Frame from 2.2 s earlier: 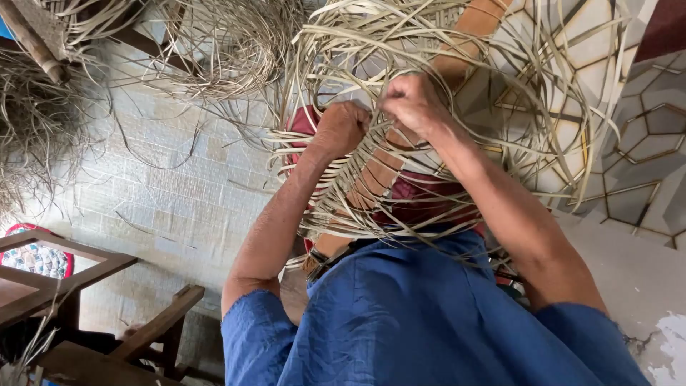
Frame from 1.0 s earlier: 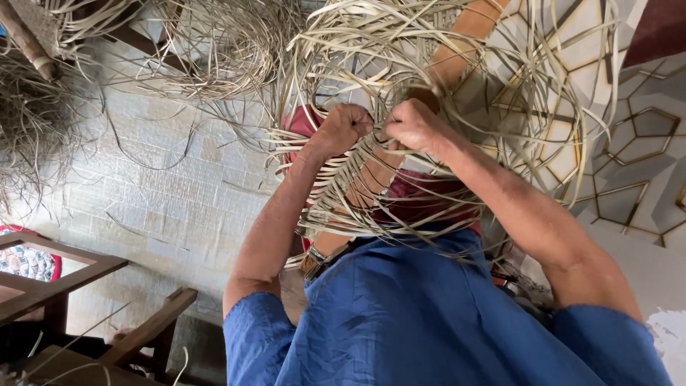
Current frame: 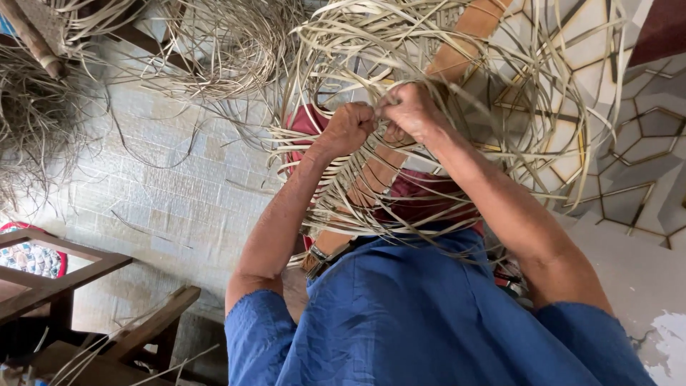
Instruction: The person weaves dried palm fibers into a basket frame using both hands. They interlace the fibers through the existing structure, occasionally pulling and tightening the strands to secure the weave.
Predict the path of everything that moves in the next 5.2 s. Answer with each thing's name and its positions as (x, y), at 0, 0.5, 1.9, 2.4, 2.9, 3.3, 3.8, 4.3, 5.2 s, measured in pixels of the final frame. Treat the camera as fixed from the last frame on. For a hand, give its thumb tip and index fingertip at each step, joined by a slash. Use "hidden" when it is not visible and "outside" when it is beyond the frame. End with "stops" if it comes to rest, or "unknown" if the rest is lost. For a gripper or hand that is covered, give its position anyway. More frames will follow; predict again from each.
left hand: (376, 127)/(370, 133) (380, 128)/(367, 133) (378, 122)/(371, 127) (378, 121)/(370, 128) (383, 123)/(369, 127) (385, 123)/(371, 129) (388, 128)/(373, 131) (389, 121)/(386, 126) (391, 121)/(385, 126)
right hand: (379, 110)/(378, 109) (383, 106)/(383, 89) (394, 121)/(405, 121) (390, 111)/(393, 116) (402, 140)/(416, 135) (400, 128)/(407, 142) (403, 112)/(398, 110) (399, 106)/(408, 101) (400, 138)/(412, 133)

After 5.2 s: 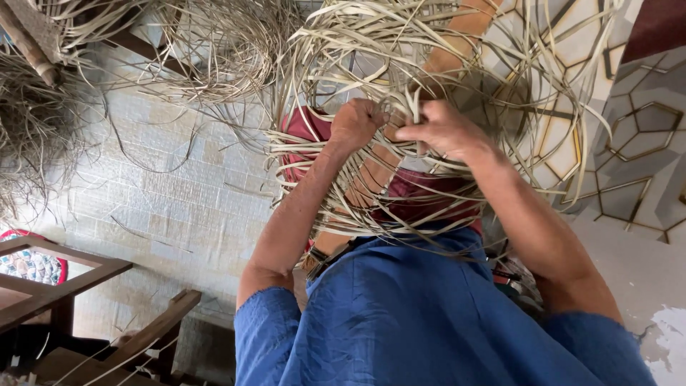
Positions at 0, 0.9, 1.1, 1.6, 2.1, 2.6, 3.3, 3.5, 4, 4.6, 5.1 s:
wooden slat with woven palm fiber strips: (397, 133) (402, 132) (406, 134) (415, 138) (419, 134) (417, 134) (421, 123) (412, 132) (410, 139) (414, 136) (395, 149)
left hand: (386, 120)/(380, 125) (387, 117)/(375, 130) (393, 118)/(381, 129) (403, 123)/(393, 133) (398, 130)/(391, 136) (396, 130)/(396, 122) (323, 27)/(331, 40) (385, 116)/(369, 139) (393, 128)/(373, 138) (405, 140)/(385, 152) (275, 210)/(273, 254)
right hand: (395, 136)/(407, 131) (444, 142)/(471, 179) (534, 128)/(550, 171) (427, 122)/(451, 81) (498, 67)/(508, 58) (391, 172)/(416, 162) (419, 151)/(421, 170) (440, 117)/(449, 104) (420, 90)/(441, 107) (436, 96)/(455, 75) (437, 95)/(455, 73)

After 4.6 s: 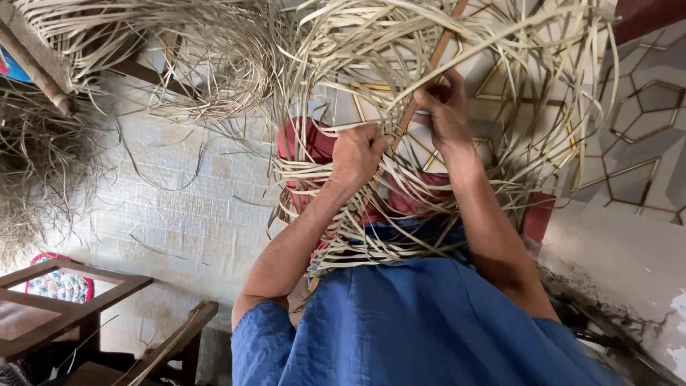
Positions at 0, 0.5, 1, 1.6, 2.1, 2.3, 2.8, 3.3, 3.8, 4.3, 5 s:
wooden slat with woven palm fiber strips: (399, 133) (384, 147) (388, 148) (364, 126) (352, 130) (347, 131) (384, 139) (398, 139) (396, 139) (399, 127) (397, 131)
left hand: (391, 138)/(372, 151) (269, 215)/(271, 258) (253, 197)/(298, 179) (153, 150)/(138, 104) (179, 154)/(160, 115) (178, 165)/(154, 125) (10, 250)/outside (141, 233)/(89, 214) (370, 137)/(360, 134) (365, 68)/(357, 74) (327, 100)/(333, 121)
right hand: (415, 91)/(434, 69) (420, 91)/(435, 67) (426, 100)/(443, 75) (440, 98)/(431, 87) (350, 88)/(401, 46) (348, 90)/(399, 39) (419, 96)/(453, 54) (407, 104)/(453, 72) (394, 109)/(418, 76) (455, 142)/(482, 101) (454, 139)/(450, 134)

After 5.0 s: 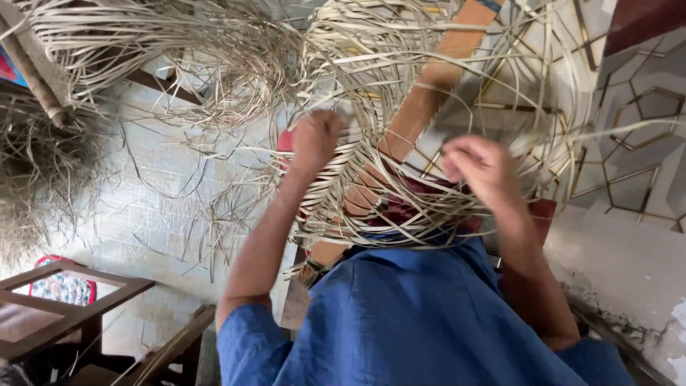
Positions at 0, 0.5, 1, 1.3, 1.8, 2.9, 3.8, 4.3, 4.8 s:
wooden slat with woven palm fiber strips: (397, 142) (392, 149) (395, 149) (401, 148) (408, 144) (390, 144) (391, 150) stops
left hand: (327, 111)/(334, 131) (362, 139)/(351, 154) (372, 149)/(359, 167) (381, 150)/(365, 164) (399, 160)/(372, 170) (374, 141)/(357, 142) (380, 141)/(366, 141) (368, 129)/(358, 139) (351, 131)/(364, 133)
right hand: (452, 150)/(449, 144) (394, 104)/(433, 81) (409, 110)/(446, 80) (414, 114)/(452, 88) (436, 90)/(457, 81) (379, 137)/(374, 133) (383, 134)/(378, 135) (379, 146)/(378, 140) (373, 140)/(372, 134)

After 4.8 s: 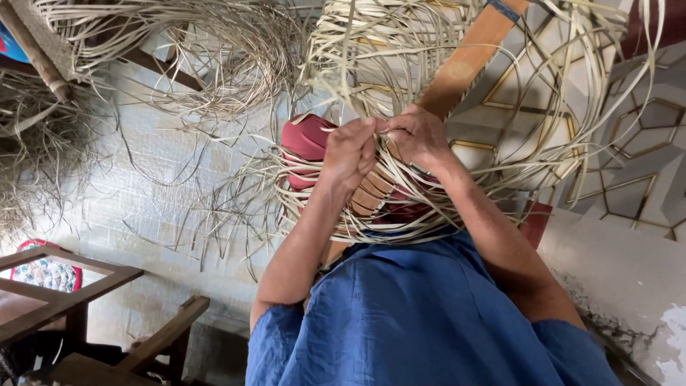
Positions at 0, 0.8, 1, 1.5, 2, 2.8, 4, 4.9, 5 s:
left hand: (367, 122)/(380, 125) (305, 135)/(296, 133) (376, 138)/(367, 139) (368, 139)/(371, 141) (365, 138)/(370, 141) (367, 141)/(372, 139) (375, 135)/(371, 141) (374, 139)/(372, 141) (373, 141)/(371, 141)
right hand: (385, 134)/(384, 128) (382, 120)/(378, 117) (368, 115)/(375, 115) (368, 98)/(375, 98) (402, 92)/(400, 87) (373, 118)/(378, 113) (398, 159)/(402, 159) (389, 153)/(388, 151) (394, 142)/(389, 139)

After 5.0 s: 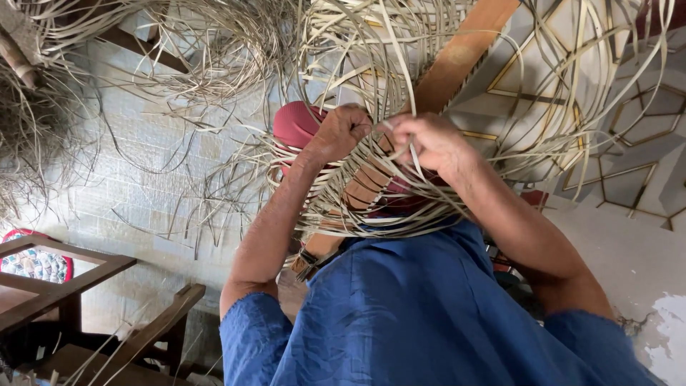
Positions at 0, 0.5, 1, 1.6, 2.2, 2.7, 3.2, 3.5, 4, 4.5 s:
left hand: (371, 133)/(369, 134) (369, 130)/(367, 135) (372, 125)/(367, 133) (376, 124)/(364, 132) (377, 128)/(369, 132) (374, 128)/(369, 131) (380, 122)/(370, 131) (387, 121)/(373, 132) (381, 124)/(366, 130) (379, 126)/(369, 131)
right hand: (393, 137)/(389, 133) (374, 120)/(374, 120) (382, 133)/(392, 139) (387, 136)/(397, 140) (382, 132)/(380, 138) (387, 98)/(387, 98) (391, 137)/(394, 143) (387, 128)/(405, 132) (391, 129)/(396, 128) (400, 92)/(393, 89)

